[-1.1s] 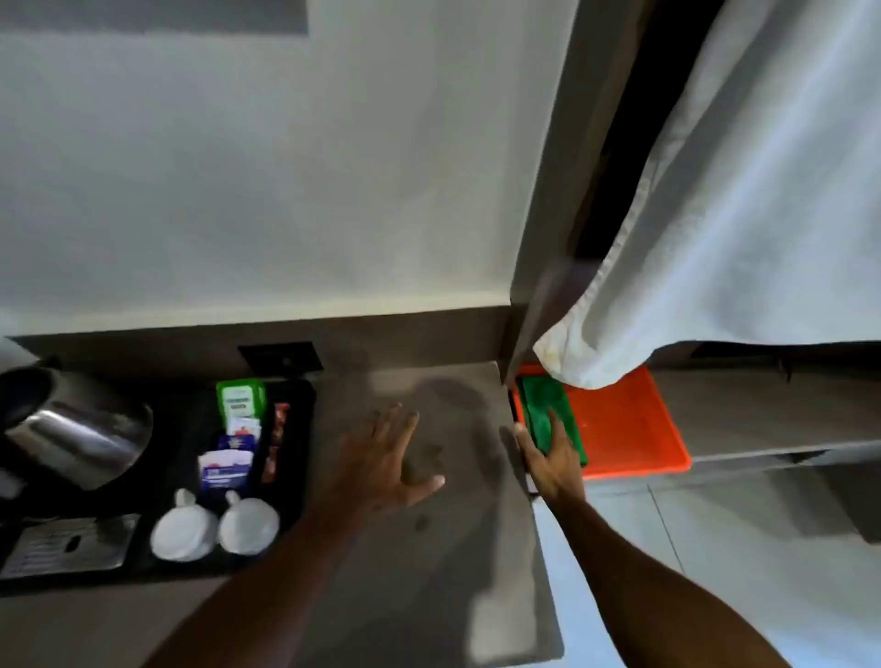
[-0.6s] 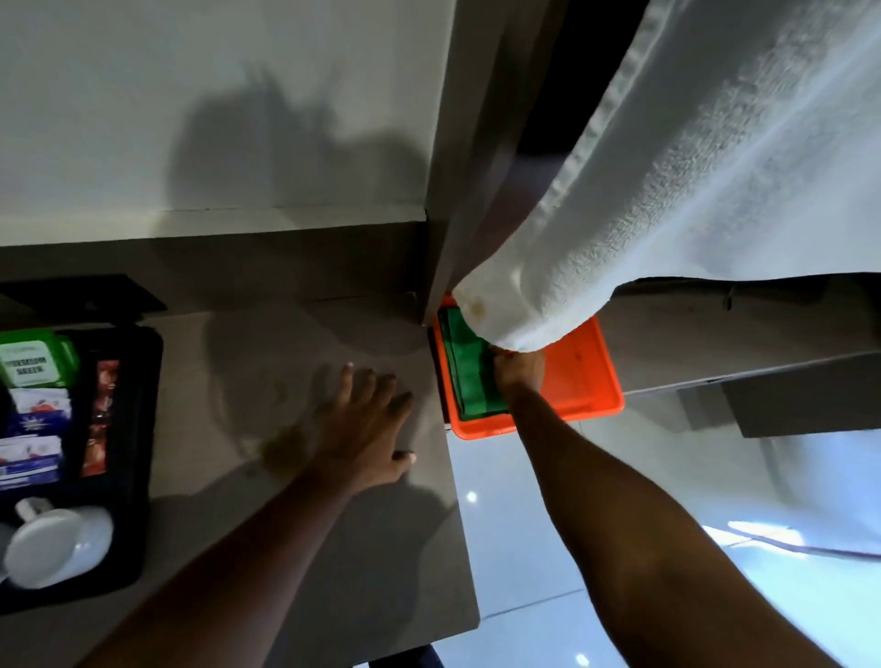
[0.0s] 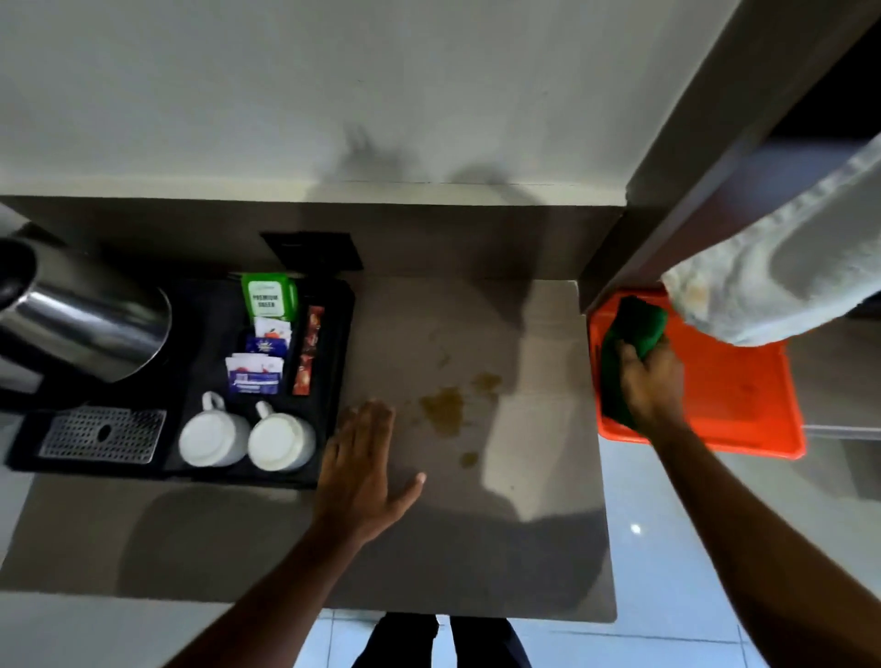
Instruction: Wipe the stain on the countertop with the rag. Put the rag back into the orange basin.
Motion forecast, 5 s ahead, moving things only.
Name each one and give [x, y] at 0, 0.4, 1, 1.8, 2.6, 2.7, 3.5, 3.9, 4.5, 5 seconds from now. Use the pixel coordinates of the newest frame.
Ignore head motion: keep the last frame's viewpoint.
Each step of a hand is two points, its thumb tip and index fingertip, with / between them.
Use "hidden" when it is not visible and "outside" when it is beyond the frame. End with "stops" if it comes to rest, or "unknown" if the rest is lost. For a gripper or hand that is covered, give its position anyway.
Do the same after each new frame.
green rag: [629, 351] [505, 389] [445, 379] [486, 346] [529, 420] [484, 404] [553, 517] [472, 313] [442, 576] [526, 551]
left hand: [420, 477]/[385, 417] [407, 519]/[388, 455] [403, 525]/[387, 457] [404, 524]/[386, 453] [397, 552]/[368, 472] [397, 555]/[368, 474] [359, 527]/[362, 480] [358, 522]/[362, 477] [355, 542]/[362, 494] [433, 442]/[410, 404]
right hand: [624, 347]/[632, 348] [447, 411]/[476, 366] [409, 403]/[412, 368] [439, 355]/[456, 325] [483, 426]/[500, 390] [438, 419]/[453, 383] [509, 535]/[522, 492] [432, 328]/[445, 299] [410, 664]/[414, 581] [577, 562]/[543, 503]

